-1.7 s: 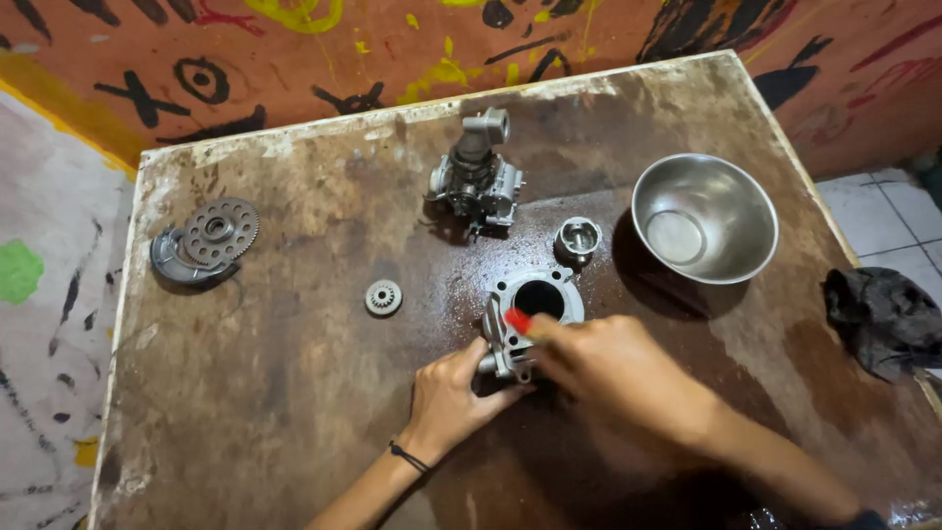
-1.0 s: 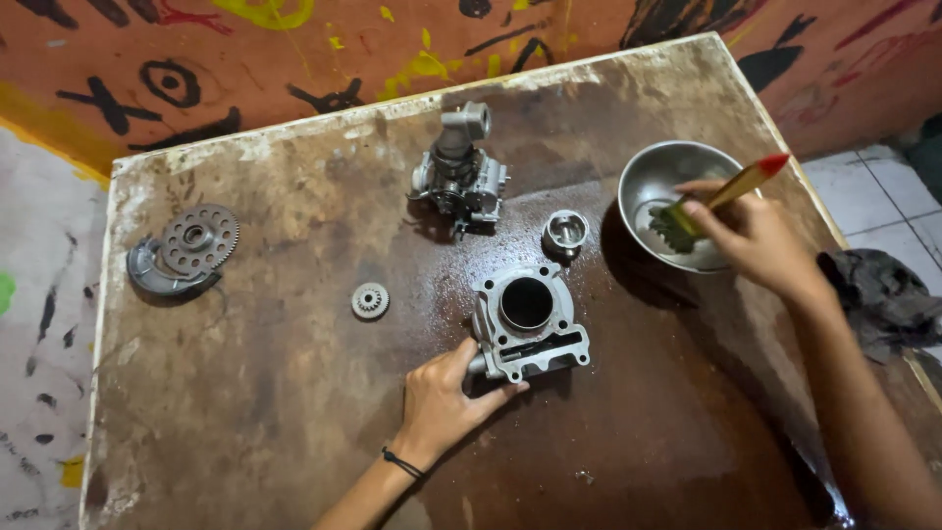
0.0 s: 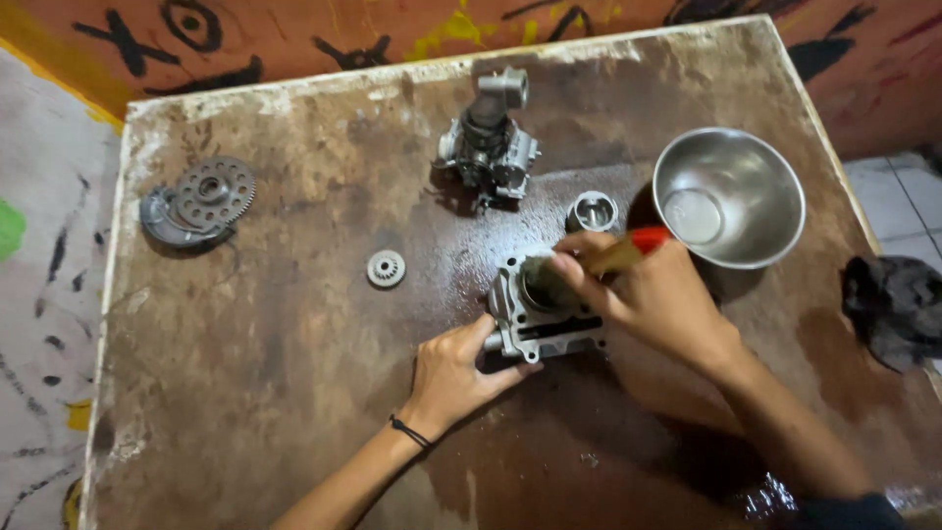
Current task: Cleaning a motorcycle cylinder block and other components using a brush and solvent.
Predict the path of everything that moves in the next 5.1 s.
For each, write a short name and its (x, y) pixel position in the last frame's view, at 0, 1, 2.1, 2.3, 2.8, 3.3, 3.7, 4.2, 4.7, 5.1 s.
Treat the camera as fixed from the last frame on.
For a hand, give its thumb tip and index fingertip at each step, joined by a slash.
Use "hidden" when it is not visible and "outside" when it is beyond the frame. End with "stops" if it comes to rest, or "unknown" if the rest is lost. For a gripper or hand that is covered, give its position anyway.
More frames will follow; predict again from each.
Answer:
paintbrush with red-tipped wooden handle: (599, 264) (567, 264) (566, 269) (567, 272) (575, 302) (572, 308) (573, 328) (566, 269) (566, 262) (565, 261)
right hand: (560, 266)/(563, 252) (568, 277)/(557, 259) (562, 281)/(557, 273) (568, 285)/(560, 278) (578, 328)/(555, 289) (578, 325)/(568, 293) (577, 353)/(565, 320) (563, 274)/(557, 265) (570, 266)/(555, 261) (568, 261)/(549, 274)

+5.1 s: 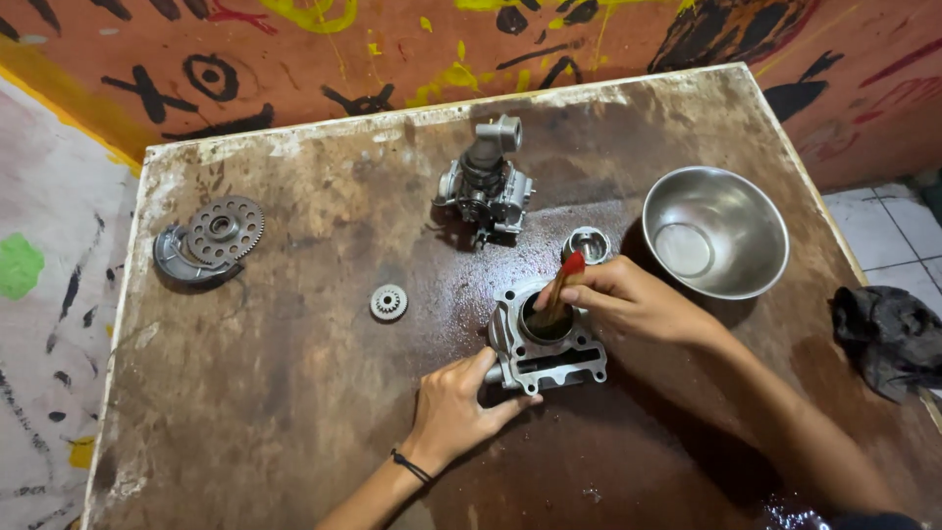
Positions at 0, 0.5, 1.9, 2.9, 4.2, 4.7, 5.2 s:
paintbrush with red-tipped wooden handle: (559, 291) (546, 299) (559, 303) (569, 295) (587, 287) (585, 282) (588, 293)
right hand: (562, 291)/(545, 304) (552, 288)/(544, 309) (537, 306)/(550, 291) (546, 300)/(557, 289) (568, 288)/(574, 284) (560, 290)/(565, 287) (587, 303)/(587, 272)

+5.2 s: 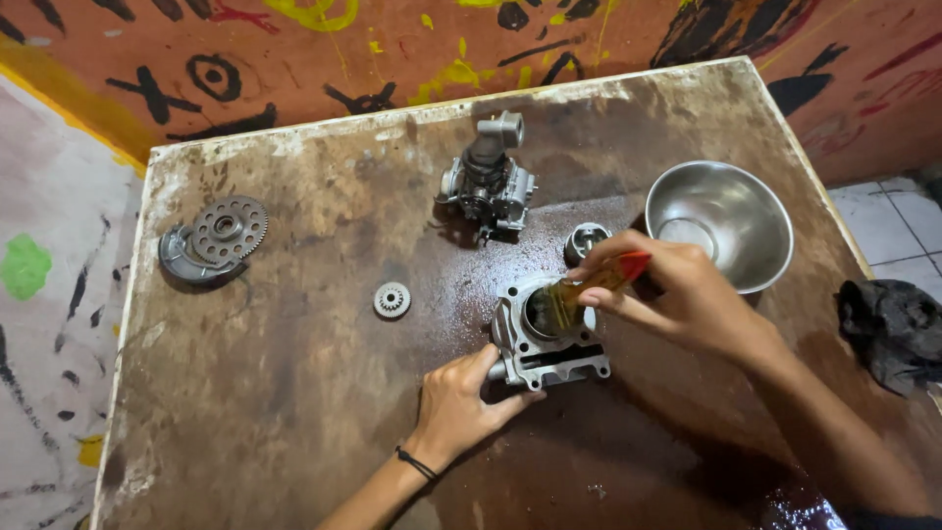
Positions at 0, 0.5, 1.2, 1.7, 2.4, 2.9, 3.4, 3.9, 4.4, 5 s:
paintbrush with red-tipped wooden handle: (590, 287) (585, 306) (582, 306) (565, 297) (586, 284) (562, 304) (593, 286) (578, 292) (574, 279) (559, 308)
right hand: (589, 297)/(589, 266) (610, 323)/(589, 291) (610, 319)/(591, 296) (561, 311)/(556, 294) (586, 275)/(589, 272) (552, 322)/(551, 292) (591, 291)/(581, 259) (579, 307)/(560, 292) (587, 282)/(560, 285) (551, 333)/(553, 326)

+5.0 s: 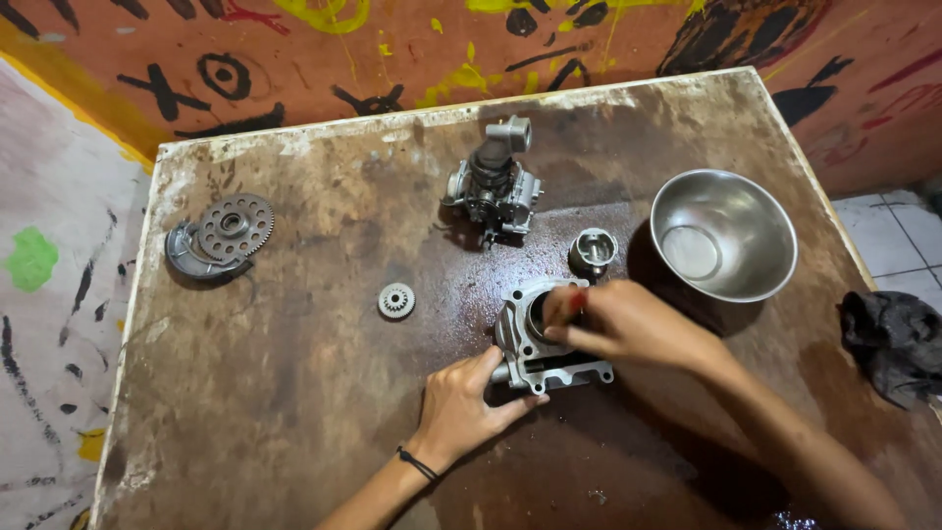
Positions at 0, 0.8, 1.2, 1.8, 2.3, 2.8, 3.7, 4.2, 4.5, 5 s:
paintbrush with red-tipped wooden handle: (564, 311) (566, 295) (575, 292) (579, 290) (565, 309) (562, 308) (547, 380) (605, 321) (557, 346) (590, 324)
right hand: (556, 336)/(557, 328) (558, 311)/(558, 306) (560, 313)/(561, 309) (566, 306)/(569, 305) (556, 328)/(548, 318) (552, 329)/(548, 325) (541, 408)/(532, 377) (588, 344)/(610, 322) (543, 370)/(558, 353) (572, 354)/(590, 329)

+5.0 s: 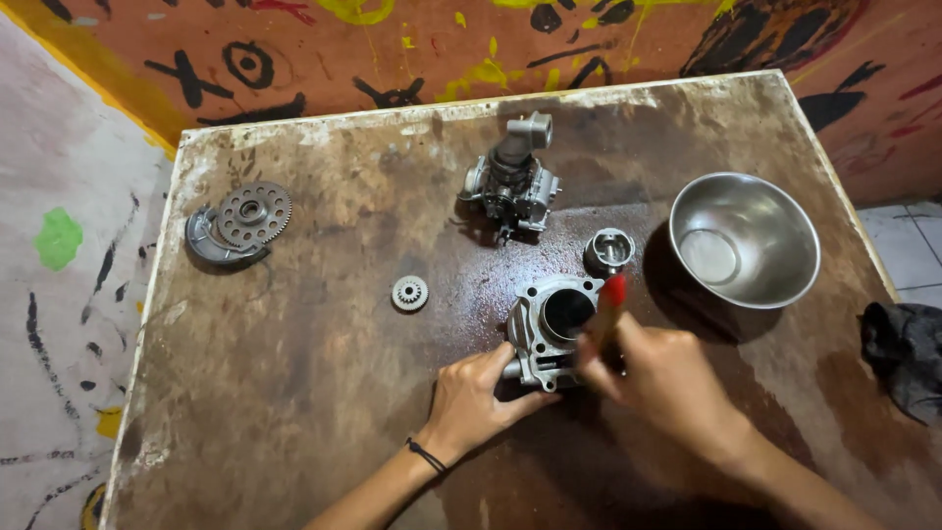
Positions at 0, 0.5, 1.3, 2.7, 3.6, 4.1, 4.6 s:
paintbrush with red-tipped wooden handle: (603, 321) (590, 320) (604, 319) (617, 336) (623, 348) (563, 354) (650, 323)
right hand: (584, 350)/(603, 326) (576, 359)/(587, 335) (591, 352)/(599, 305) (601, 351)/(631, 351) (598, 362)/(615, 355) (546, 371)/(556, 352) (626, 337)/(648, 331)

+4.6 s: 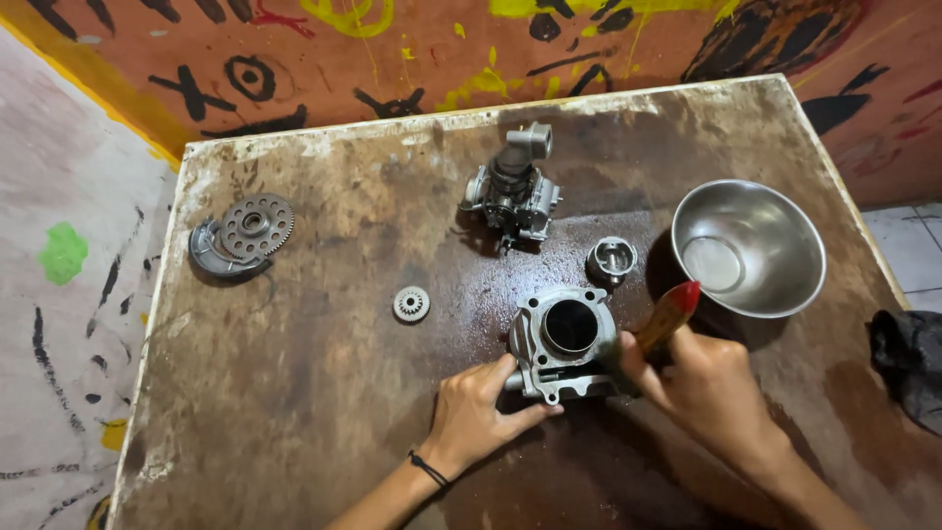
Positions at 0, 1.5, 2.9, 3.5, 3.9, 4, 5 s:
paintbrush with red-tipped wooden handle: (652, 333) (561, 393) (612, 335) (634, 311) (614, 347) (645, 319) (546, 396)
left hand: (556, 409)/(522, 376) (553, 406)/(521, 373) (554, 410)/(518, 380) (557, 409)/(521, 377) (554, 409)/(521, 374) (556, 407)/(516, 378) (532, 406)/(518, 367)
right hand: (628, 347)/(650, 340) (560, 411)/(549, 383) (591, 351)/(620, 343) (607, 334)/(629, 318) (593, 361)/(619, 355) (617, 335)/(648, 339) (530, 416)/(546, 406)

